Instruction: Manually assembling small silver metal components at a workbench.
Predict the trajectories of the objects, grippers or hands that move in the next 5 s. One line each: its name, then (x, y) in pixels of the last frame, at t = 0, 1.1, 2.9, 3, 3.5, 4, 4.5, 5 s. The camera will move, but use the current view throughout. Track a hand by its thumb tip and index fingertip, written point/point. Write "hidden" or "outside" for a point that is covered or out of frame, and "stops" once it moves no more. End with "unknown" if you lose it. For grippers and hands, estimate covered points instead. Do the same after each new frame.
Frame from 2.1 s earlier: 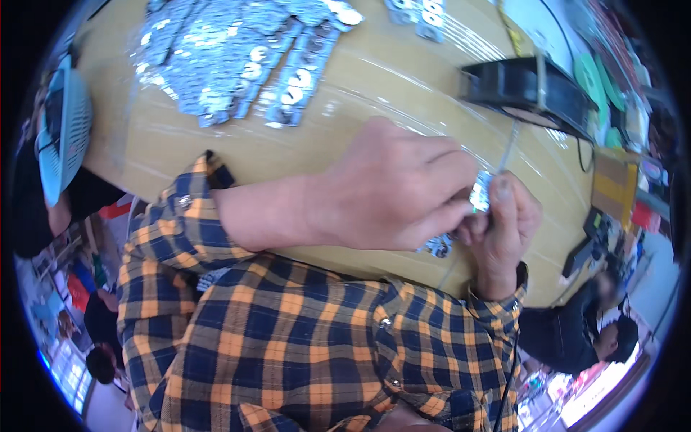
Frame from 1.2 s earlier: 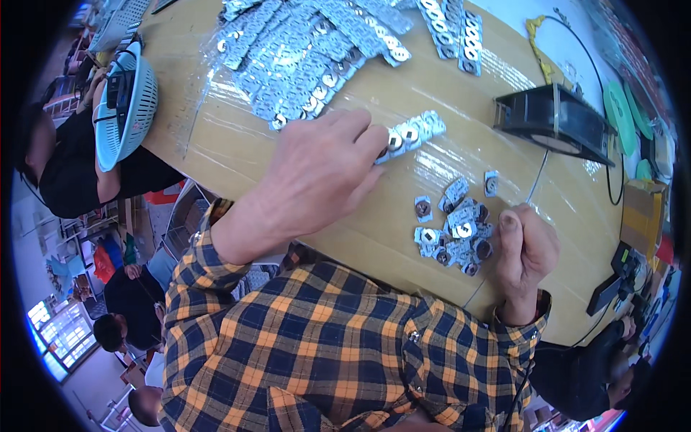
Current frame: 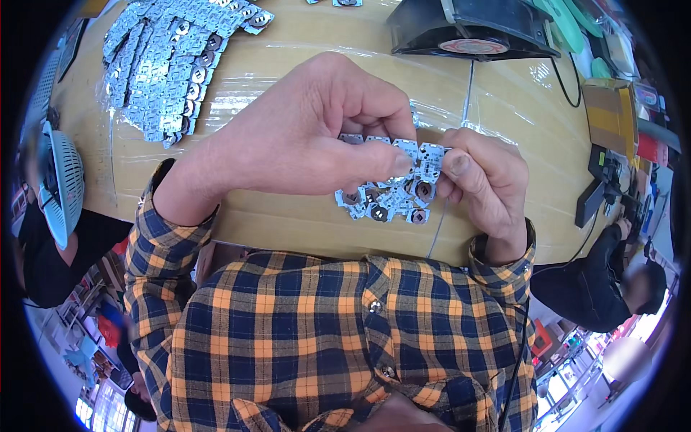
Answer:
light blue circuit board strip: (393, 154) (421, 118) (389, 130) (379, 122) (383, 125) (388, 129) (392, 132) (394, 140)
silver coin cell battery: (447, 154) hidden hidden hidden hidden hidden (453, 135) hidden
left hand: (401, 166)/(403, 161) (390, 124)/(420, 100) (420, 130)/(425, 111) (407, 123)/(416, 97) (389, 123)/(416, 105) (399, 131)/(415, 115) (385, 133)/(403, 130) (391, 139)/(402, 140)
right hand: (444, 153)/(437, 174) (455, 114)/(443, 148) (460, 114)/(446, 152) (467, 103)/(453, 143) (453, 118)/(451, 155) (460, 114)/(452, 153) (466, 120)/(449, 145) (405, 158)/(421, 160)

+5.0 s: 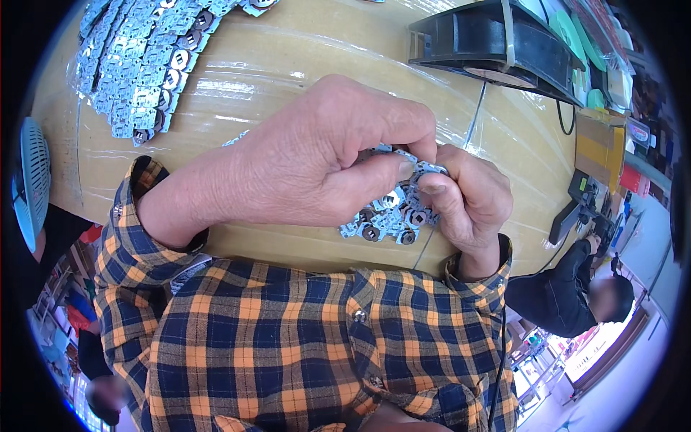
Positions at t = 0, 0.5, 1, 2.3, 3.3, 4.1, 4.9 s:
light blue circuit board strip: (404, 160) (413, 158) hidden (422, 161) (440, 136) hidden (429, 165)
left hand: (403, 162)/(414, 162) (451, 158)/(438, 161) (404, 144)/(434, 132) (416, 161)/(430, 152) (416, 141)/(440, 119) (412, 159)/(446, 144) (419, 171)/(425, 164)
right hand: (412, 180)/(425, 182) (478, 139)/(451, 174) (472, 146)/(454, 179) (433, 179)/(430, 178) (461, 169)/(441, 199) (478, 144)/(454, 183) (452, 178)/(435, 173)

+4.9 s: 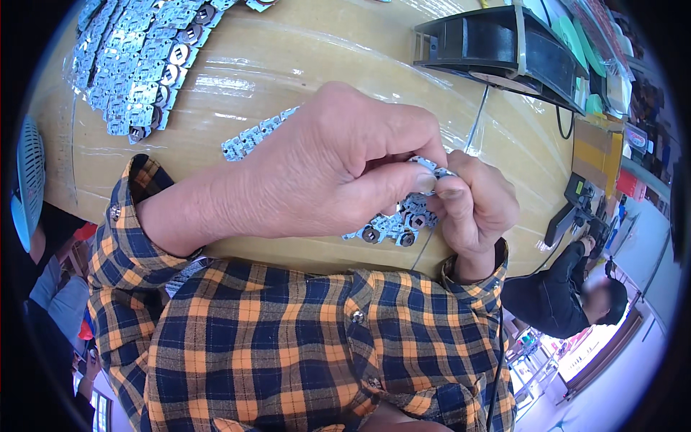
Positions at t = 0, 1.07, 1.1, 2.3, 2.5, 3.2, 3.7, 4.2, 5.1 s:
light blue circuit board strip: (430, 168) (435, 156) (435, 155) (446, 189) (447, 191) hidden hidden hidden hidden
light blue circuit board strip: (259, 134) (259, 134) (259, 134) (259, 134) (259, 134) (334, 139) (387, 147) (409, 76) (415, 128)
silver coin cell battery: hidden hidden hidden hidden hidden (476, 163) (458, 154) (444, 171) (468, 166)
left hand: (420, 175)/(426, 167) (413, 153)/(445, 139) (413, 153)/(445, 138) (435, 185)/(445, 176) (443, 191)/(448, 180) (393, 150)/(376, 119) (362, 152)/(367, 127) (386, 50)/(389, 43) (380, 92)/(388, 68)
right hand: (454, 183)/(435, 175) (468, 160)/(450, 191) (468, 160)/(449, 190) (473, 166)/(450, 206) (473, 166)/(448, 207) (491, 151)/(465, 174) (474, 144)/(453, 173) (459, 171)/(433, 180) (476, 165)/(457, 182)

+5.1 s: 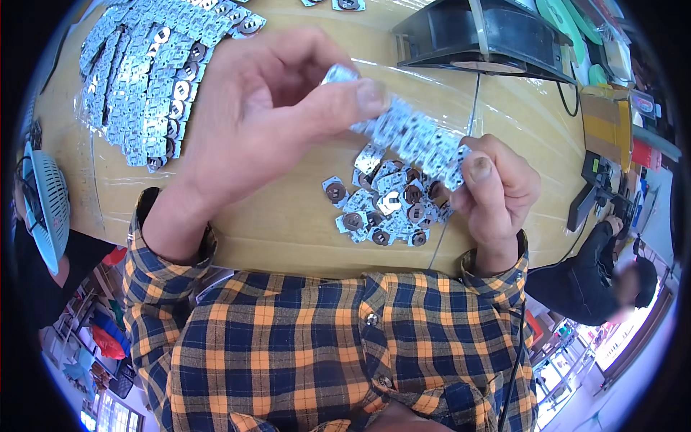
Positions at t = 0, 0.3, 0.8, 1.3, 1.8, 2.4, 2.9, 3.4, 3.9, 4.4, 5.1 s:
light blue circuit board strip: (402, 127) (383, 171) (417, 155) (412, 136) (390, 157) (391, 182) (412, 155) (398, 151) (382, 165) (392, 159) (385, 158)
left hand: (361, 100)/(369, 75) (390, 192)/(386, 169) (401, 161)/(413, 141) (393, 148)/(408, 131) (393, 158)/(405, 148) (413, 186)/(423, 153) (401, 162)/(424, 140) (401, 155)/(420, 135) (393, 157)/(419, 144) (405, 165)/(428, 157) (424, 171)/(425, 163)
right hand: (472, 155)/(458, 175) (442, 166)/(437, 180) (473, 135)/(455, 170) (463, 138)/(444, 169) (450, 159)/(441, 184) (442, 169)/(437, 189) (468, 142)/(452, 174) (465, 143)/(449, 177) (446, 168)/(440, 182) (466, 164)/(446, 182) (483, 134)/(465, 181)

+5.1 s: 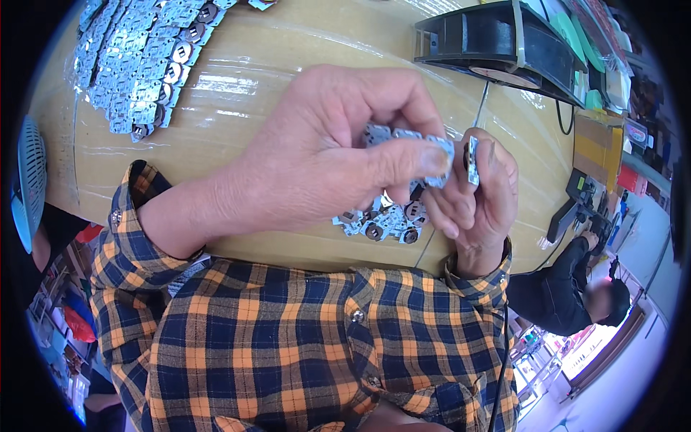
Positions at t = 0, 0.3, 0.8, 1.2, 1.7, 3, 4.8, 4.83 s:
light blue circuit board strip: (408, 149) (441, 149) (432, 147) (424, 145) (441, 151) (409, 143) stops
left hand: (440, 167)/(437, 160) (412, 151)/(442, 131) (429, 169)/(460, 157) (403, 148)/(430, 131) (403, 148)/(440, 136) (404, 154)/(426, 139) (412, 158)/(419, 149) (409, 154)/(420, 145)
right hand: (492, 139)/(470, 182) (482, 143)/(460, 177) (489, 137)/(469, 170) (475, 143)/(453, 178) (476, 146)/(455, 180) (463, 164)/(450, 189) (479, 139)/(455, 180) (480, 140)/(455, 179)

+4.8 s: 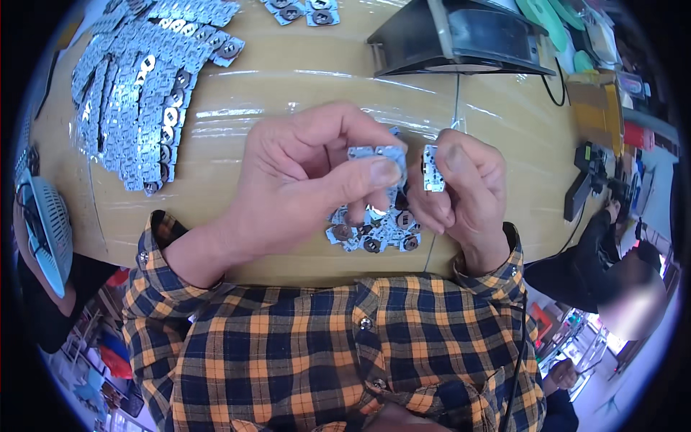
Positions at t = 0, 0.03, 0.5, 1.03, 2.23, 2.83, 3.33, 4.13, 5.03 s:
light blue circuit board strip: (377, 162) (377, 161) (403, 163) (391, 160) (399, 168) (404, 184) (395, 161) hidden hidden
left hand: (381, 174)/(391, 163) (378, 171)/(391, 159) (379, 171)/(408, 146) (376, 161)/(400, 135) (384, 175)/(401, 154) (387, 189)/(401, 177) (389, 160)/(397, 144) (379, 172)/(399, 156) (385, 170)/(401, 160)
right hand: (449, 139)/(436, 184) (451, 140)/(437, 183) (447, 144)/(436, 180) (450, 139)/(436, 181) (444, 169)/(429, 174) (400, 204)/(420, 198) (457, 147)/(442, 194) (442, 160)/(433, 190) (441, 136)/(431, 177)

